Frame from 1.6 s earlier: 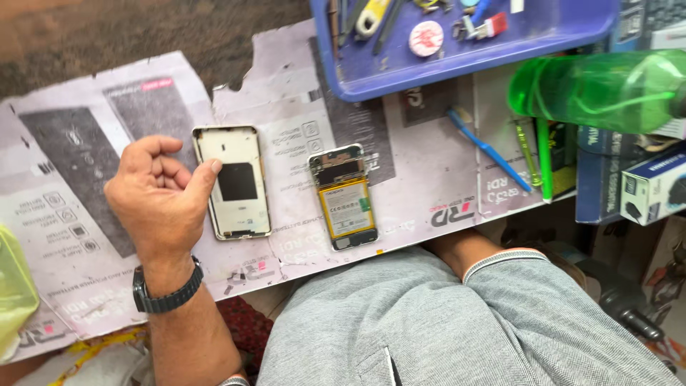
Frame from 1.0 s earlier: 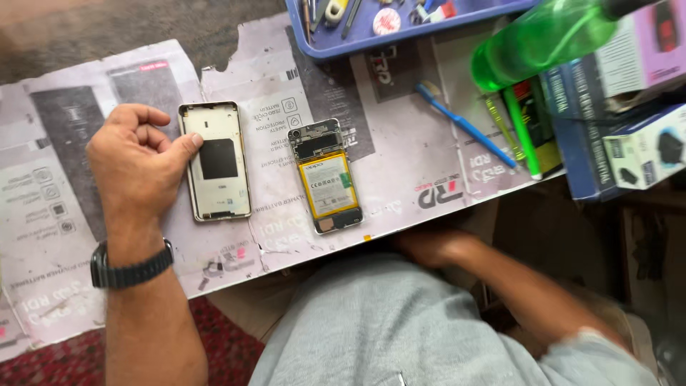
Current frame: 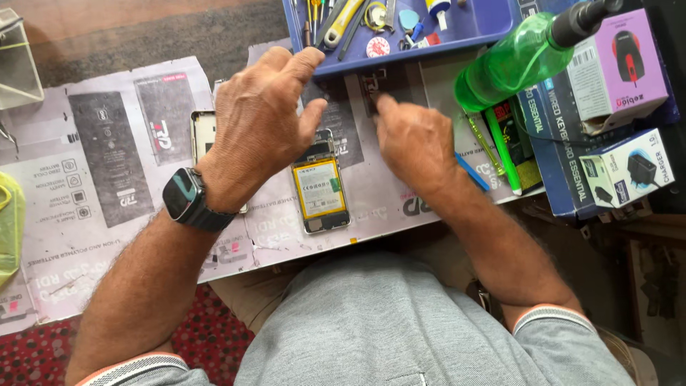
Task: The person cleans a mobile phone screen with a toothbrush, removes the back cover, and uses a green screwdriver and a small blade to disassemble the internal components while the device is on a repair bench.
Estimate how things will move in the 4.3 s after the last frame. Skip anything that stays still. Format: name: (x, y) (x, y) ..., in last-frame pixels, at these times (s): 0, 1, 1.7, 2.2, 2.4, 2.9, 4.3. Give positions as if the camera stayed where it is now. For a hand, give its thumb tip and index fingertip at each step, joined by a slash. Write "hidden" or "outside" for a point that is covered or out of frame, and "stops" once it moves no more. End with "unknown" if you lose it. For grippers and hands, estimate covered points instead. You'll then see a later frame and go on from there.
opened phone with yellow-edged battery: (319, 182) (319, 182) (319, 182) (319, 182) (319, 182) (325, 196) (308, 192)
white phone back cover: (206, 145) (233, 173) (233, 188) (245, 185) (248, 185) (240, 192) (212, 183)
small metal SIM tray: (370, 84) (372, 149) (322, 168) (230, 181) stops
left hand: (322, 105)/(315, 58) (228, 162)/(173, 136) (240, 193)/(201, 169) (213, 154)/(205, 130) (206, 155)/(207, 142) (200, 157)/(204, 147) (271, 194)/(219, 159)
right hand: (378, 119)/(383, 109) (384, 153)/(372, 137) (338, 162)/(336, 151) (244, 178)/(242, 162) (289, 170)/(288, 153) (346, 211)/(336, 150) (335, 227)/(335, 213)

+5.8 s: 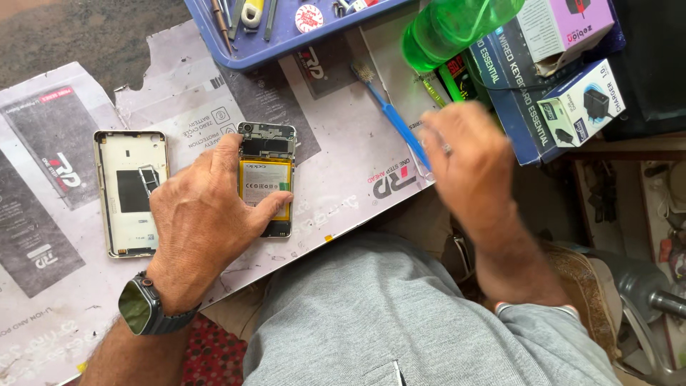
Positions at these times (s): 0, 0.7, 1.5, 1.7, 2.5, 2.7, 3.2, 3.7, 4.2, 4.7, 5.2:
opened phone with yellow-edged battery: (266, 179) (268, 181) (264, 183) (265, 179) (278, 193) (280, 196) (281, 197) (282, 195) (278, 197) (279, 197) (281, 205)
yellow-green precision screwdriver: (433, 93) (414, 118) (342, 113) (334, 124) (328, 139) (329, 137) (328, 128) (333, 100) (332, 115) (325, 115) (300, 151)
left hand: (287, 197)/(238, 140) (290, 197)/(241, 142) (284, 208)/(223, 142) (283, 207)/(219, 137) (292, 213)/(241, 151) (295, 211)/(246, 149) (296, 212)/(250, 156) (293, 215)/(237, 148) (288, 217)/(235, 149) (290, 219)/(236, 149) (292, 221)/(244, 168)
right hand: (422, 132)/(426, 116) (421, 134)/(418, 101) (310, 117)/(304, 106) (303, 124)/(298, 111) (301, 142)/(290, 123) (301, 142)/(290, 121) (308, 153)/(301, 131) (316, 123)/(338, 53) (320, 131)/(345, 82) (311, 131)/(331, 86) (298, 168)/(299, 137)

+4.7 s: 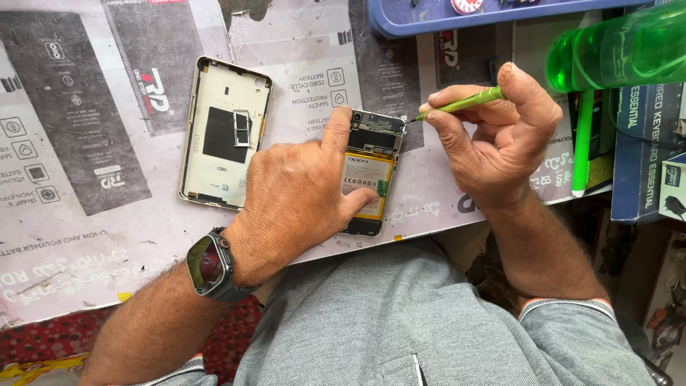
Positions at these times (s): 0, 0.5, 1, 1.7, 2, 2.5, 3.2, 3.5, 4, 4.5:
opened phone with yellow-edged battery: (369, 173) (366, 182) (368, 186) (366, 182) stops
yellow-green precision screwdriver: (463, 104) (433, 139) (433, 139) (430, 134) (433, 134) (438, 133) (424, 136) (424, 137) (438, 132) (433, 132)
left hand: (370, 199)/(342, 106) (370, 201)/(342, 130) (372, 205)/(347, 133) (371, 202)/(345, 133) (371, 200)/(344, 121) (372, 199)/(342, 109) (376, 199)/(351, 124) (374, 195)/(348, 118) (357, 199)/(344, 116) (355, 197)/(346, 114)
right hand: (432, 114)/(501, 77) (418, 155)/(450, 126) (430, 140)/(449, 120) (430, 136)/(449, 118) (430, 140)/(449, 122) (431, 153)/(454, 123) (429, 149)/(442, 125) (421, 150)/(434, 129) (430, 154)/(448, 120) (429, 143)/(451, 117)

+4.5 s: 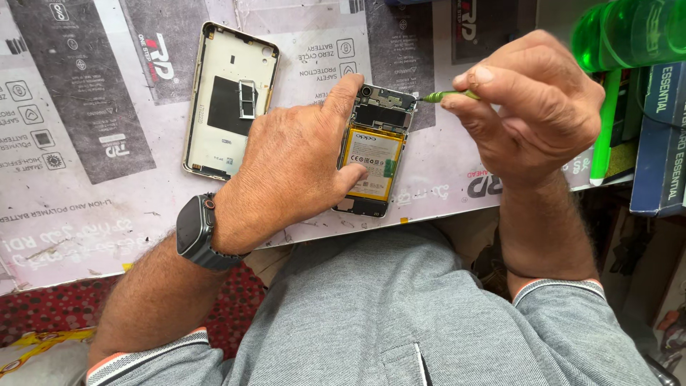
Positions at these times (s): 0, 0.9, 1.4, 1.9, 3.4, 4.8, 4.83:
yellow-green precision screwdriver: (452, 96) (458, 101) (462, 99) (470, 99) (496, 133) stops
blue toothbrush: hidden hidden hidden hidden (539, 103) (512, 111) (512, 111)
bright green utility knife: (605, 128) (605, 128) (605, 128) (605, 128) (605, 128) (513, 118) (510, 120)
left hand: (360, 170)/(354, 78) (360, 173)/(353, 81) (359, 172)/(351, 77) (344, 170)/(350, 72) (360, 160)/(361, 72) (344, 140)/(355, 56) (344, 138)/(354, 54)
right hand: (446, 111)/(475, 79) (434, 126)/(466, 86) (437, 120)/(473, 76) (460, 108)/(510, 65) (529, 128)/(546, 110) (491, 129)/(503, 120) (483, 134)/(492, 123)

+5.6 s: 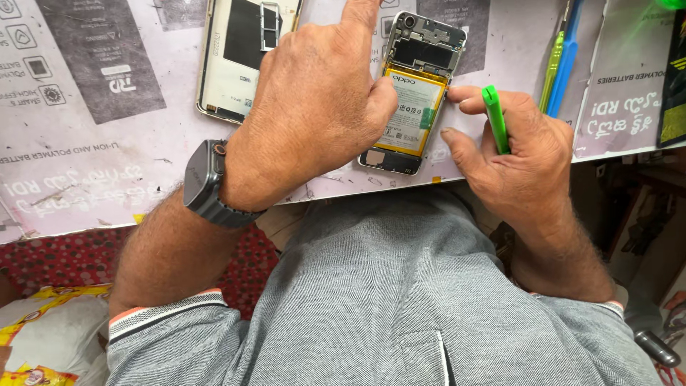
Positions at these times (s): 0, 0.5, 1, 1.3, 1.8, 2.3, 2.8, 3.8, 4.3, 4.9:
opened phone with yellow-edged battery: (413, 94) (414, 92) (378, 96) (359, 86) (365, 82) (400, 81) (377, 91) (377, 102) (377, 105) (381, 107)
bright green utility knife: (497, 124) (489, 126) (435, 129) (422, 111) (419, 118) (435, 118) (480, 85) (480, 102) (486, 105) (529, 117)
left hand: (380, 74)/outside (388, 83)/outside (349, 54)/outside (324, 17)/outside (364, 75)/(326, 22) (368, 82)/(342, 26) (390, 111)/(340, 42) (378, 121)/(346, 38) (377, 123)/(347, 46) (378, 126)/(353, 47)
right hand: (447, 131)/(472, 106) (432, 141)/(463, 96) (406, 138)/(421, 87) (391, 127)/(410, 74) (396, 134)/(410, 70) (403, 139)/(442, 72) (468, 124)/(466, 75) (501, 126)/(477, 121) (492, 134)/(486, 111) (522, 126)/(524, 95)

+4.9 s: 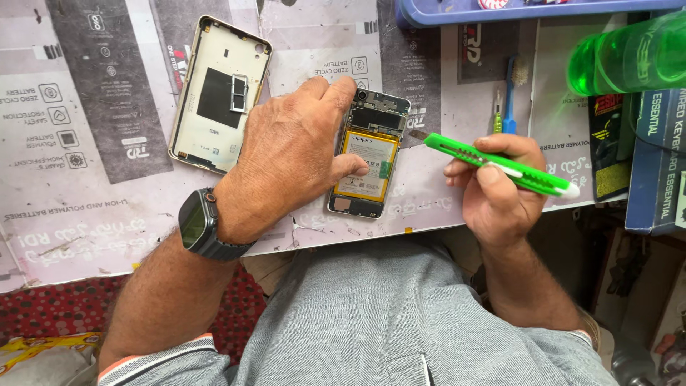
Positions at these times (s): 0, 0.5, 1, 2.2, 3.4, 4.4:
bright green utility knife: (495, 164) (502, 161) (495, 165) (484, 158) (488, 142) (487, 153)
left hand: (366, 170)/(344, 106) (363, 173)/(354, 86) (364, 174)/(356, 89) stops
right hand: (490, 171)/(490, 145) (491, 162)/(498, 148) (482, 165)/(488, 153) (471, 157)/(469, 146) (475, 140)/(468, 131) (477, 152)/(471, 144)

